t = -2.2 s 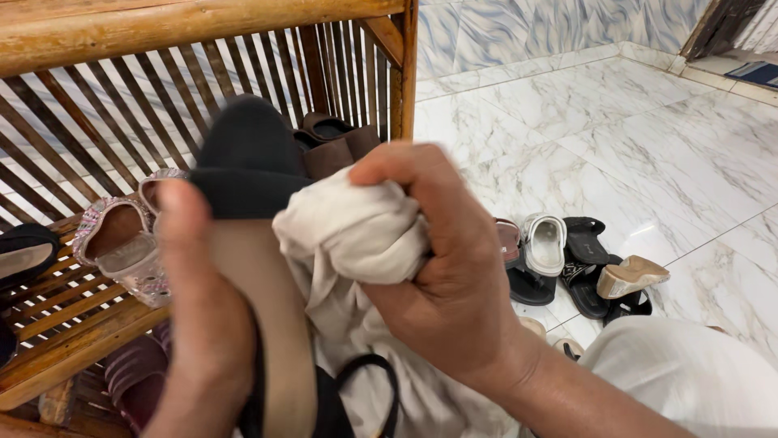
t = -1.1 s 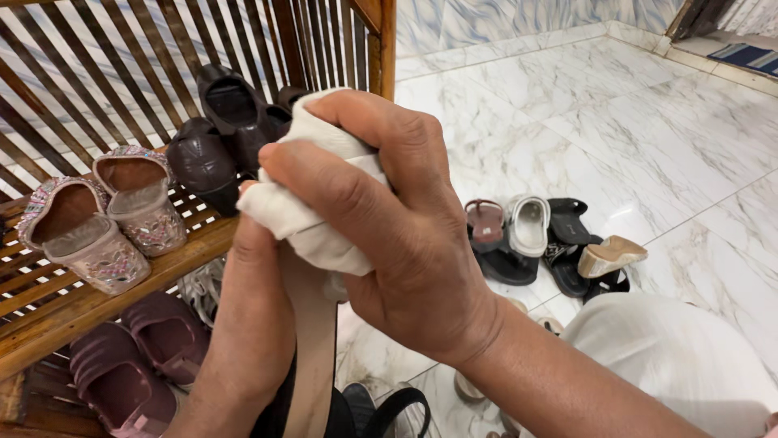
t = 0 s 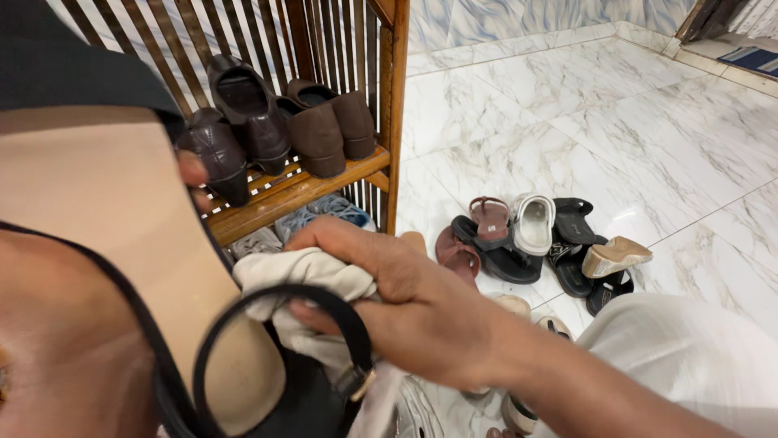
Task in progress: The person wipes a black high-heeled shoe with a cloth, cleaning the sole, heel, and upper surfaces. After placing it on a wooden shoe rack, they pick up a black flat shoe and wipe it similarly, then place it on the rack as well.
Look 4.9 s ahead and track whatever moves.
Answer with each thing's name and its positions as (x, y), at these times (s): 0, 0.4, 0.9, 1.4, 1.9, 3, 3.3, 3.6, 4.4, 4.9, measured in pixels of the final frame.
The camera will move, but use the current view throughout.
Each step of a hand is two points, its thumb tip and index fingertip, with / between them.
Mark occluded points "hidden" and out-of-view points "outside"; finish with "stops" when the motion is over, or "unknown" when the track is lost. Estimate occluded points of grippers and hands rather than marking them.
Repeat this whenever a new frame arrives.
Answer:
black ankle-strap heeled sandal: (152, 231) (127, 250) (81, 244) (108, 258) (101, 237) (174, 239) (264, 253) (294, 332) (297, 310) (287, 264)
off-white cloth: (310, 286) (355, 258) (259, 298) (360, 258) (272, 280) (391, 195) (387, 217) (328, 226) (318, 189) (356, 168)
left hand: outside/(150, 138) outside/(121, 158) outside/(91, 168) outside/(90, 171) outside/(147, 254) outside/(146, 133) (122, 159)/(292, 206) (226, 162)/(335, 158) (237, 182)/(322, 188) (212, 166)/(303, 174)
right hand: (300, 312)/(286, 292) (322, 276)/(316, 214) (236, 378)/(207, 355) (321, 271)/(335, 212) (237, 349)/(180, 330) (361, 206)/(369, 142) (366, 182)/(375, 120) (293, 261)/(310, 173) (309, 234)/(295, 186) (367, 206)/(351, 159)

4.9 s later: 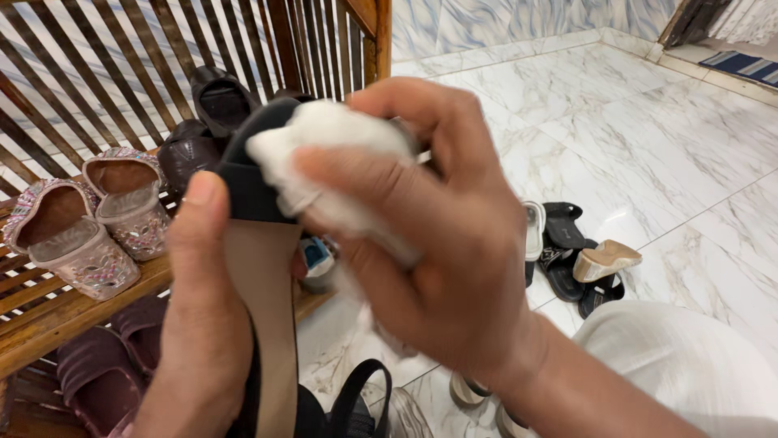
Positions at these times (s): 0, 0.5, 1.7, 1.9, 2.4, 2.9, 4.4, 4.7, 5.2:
black ankle-strap heeled sandal: (267, 280) (275, 282) (201, 249) (227, 254) (178, 239) (176, 254) (123, 270) outside outside
off-white cloth: (334, 183) (358, 214) (283, 332) (327, 230) (265, 337) (390, 358) (291, 335) (175, 373) (103, 346)
left hand: (185, 183)/(284, 187) (194, 213)/(295, 265) (40, 164)/(219, 177) (44, 177)/(203, 140) (11, 160)/(189, 172) outside/(152, 182) outside outside outside
right hand: (347, 220)/(328, 174) (335, 204)/(336, 148) (296, 373)/(252, 331) (309, 255)/(299, 204) (281, 393)/(226, 358) (351, 265)/(366, 284) (225, 396)/(245, 305) (76, 362)/(120, 264) outside

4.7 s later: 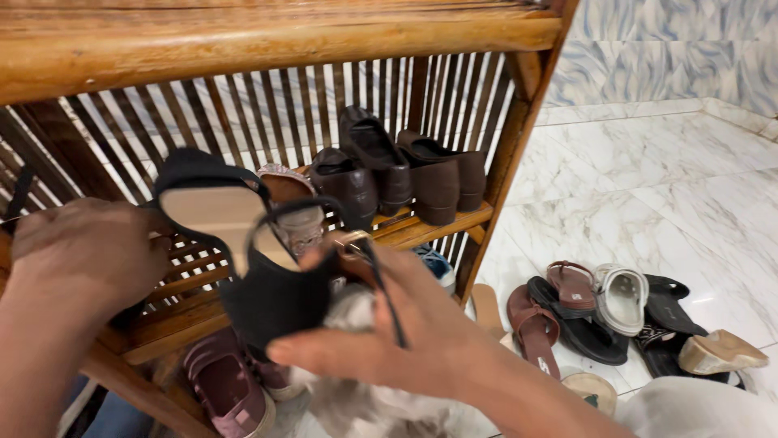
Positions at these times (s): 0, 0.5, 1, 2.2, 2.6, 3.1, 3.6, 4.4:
black ankle-strap heeled sandal: (249, 249) (187, 227) (176, 227) (168, 238) stops
off-white cloth: (359, 389) (263, 343) (275, 354) (299, 336) (351, 318) (457, 312) (537, 320) (531, 317)
left hand: (153, 250)/(149, 234) (134, 257)/(141, 239) (181, 274)/(172, 229) (192, 252)/(162, 188) (263, 213)/(224, 238) (379, 241)/(357, 244) (478, 247)/(478, 215) (470, 256)/(473, 217)
right hand: (298, 362)/(312, 277) (173, 283)/(196, 234) (168, 286)/(216, 249) (240, 278)/(239, 222) (309, 242)/(316, 229) (419, 222)/(427, 205) (505, 233)/(496, 200) (500, 248)/(493, 219)

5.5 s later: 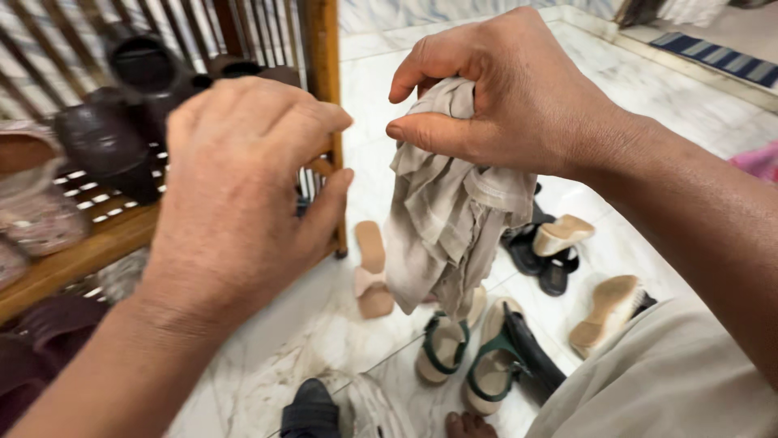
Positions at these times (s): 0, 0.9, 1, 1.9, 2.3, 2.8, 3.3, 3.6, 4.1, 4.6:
off-white cloth: (452, 207) (587, 220) (581, 238) (579, 295) (556, 237) (441, 248) (372, 215) (330, 152) (236, 93) (284, 166)
black textured peep-toe shoe: (530, 349) (530, 349) (530, 349) (511, 271) (501, 230) (384, 214) (262, 169) (201, 152) (186, 167) (159, 148)
left hand: (347, 178)/(340, 125) (507, 235)/(510, 198) (507, 251)/(512, 217) (522, 322)/(518, 299) (475, 207)/(477, 182) (386, 168)/(366, 129) (224, 144)/(294, 167) (166, 83)/(267, 112) (148, 48)/(249, 96) (164, 66)/(227, 124)
right hand: (402, 134)/(404, 98) (568, 172)/(565, 158) (565, 192)/(560, 180) (559, 277)/(552, 271) (520, 220)/(493, 193) (393, 197)/(389, 194) (296, 114)/(314, 134) outside outside outside

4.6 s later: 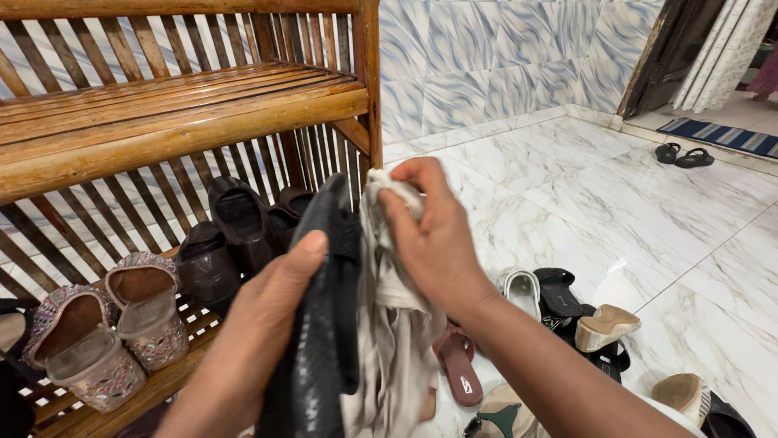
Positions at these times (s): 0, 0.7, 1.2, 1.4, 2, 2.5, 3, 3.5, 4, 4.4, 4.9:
off-white cloth: (391, 310) (390, 327) (404, 287) (359, 293) (347, 324) (302, 364) (391, 272) (319, 374) (374, 273) (312, 364) (323, 258)
black textured peep-toe shoe: (322, 316) (322, 286) (297, 307) (294, 306) (262, 284) (242, 272) (324, 306) (220, 265) (258, 294) (206, 271) (301, 326)
left hand: (310, 243)/(337, 267) (340, 323)/(286, 259) (319, 267)/(309, 266) (244, 221)/(306, 242) (200, 220)/(286, 234) (153, 209)/(261, 218) (272, 213)/(331, 263) (107, 178)/(224, 184) (130, 200)/(278, 209) (83, 177)/(217, 192) (283, 232)/(266, 256)
right hand: (382, 187)/(393, 170) (339, 234)/(350, 209) (407, 184)/(414, 184) (344, 207)/(350, 189) (333, 266)/(338, 237) (295, 382)/(256, 337) (385, 211)/(387, 182) (337, 381)/(294, 347) (358, 223)/(357, 183) (314, 355)/(288, 296) (321, 261)/(318, 211)

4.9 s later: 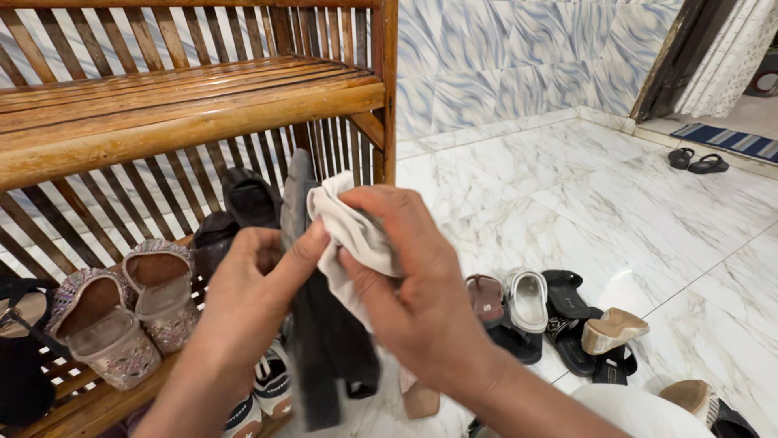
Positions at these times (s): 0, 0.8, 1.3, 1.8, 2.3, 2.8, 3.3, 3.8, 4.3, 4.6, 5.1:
off-white cloth: (353, 249) (336, 359) (396, 342) (392, 312) (379, 282) (384, 299) (349, 299) (314, 336) (368, 334) (359, 277) (388, 325)
black textured peep-toe shoe: (322, 316) (217, 232) (253, 270) (317, 285) (307, 299) (301, 297) (281, 303) (269, 298) (281, 310) (311, 326) (321, 339)
left hand: (309, 224)/(288, 248) (100, 147)/(171, 165) (127, 178)/(253, 180) (298, 242)/(289, 215) (295, 244)/(312, 230) (300, 239)/(314, 234) (286, 228)/(301, 227) (250, 236)/(267, 231) (273, 245)/(285, 233) (314, 264)/(294, 250) (323, 280)/(302, 266)
right hand: (349, 252)/(350, 204) (356, 431)/(315, 399) (383, 284)/(374, 245) (348, 266)/(359, 250) (358, 258)/(363, 199) (375, 252)/(368, 203) (376, 289)/(333, 240) (329, 354)/(290, 313) (366, 268)/(358, 224) (363, 287)/(333, 248) (393, 265)/(357, 235)

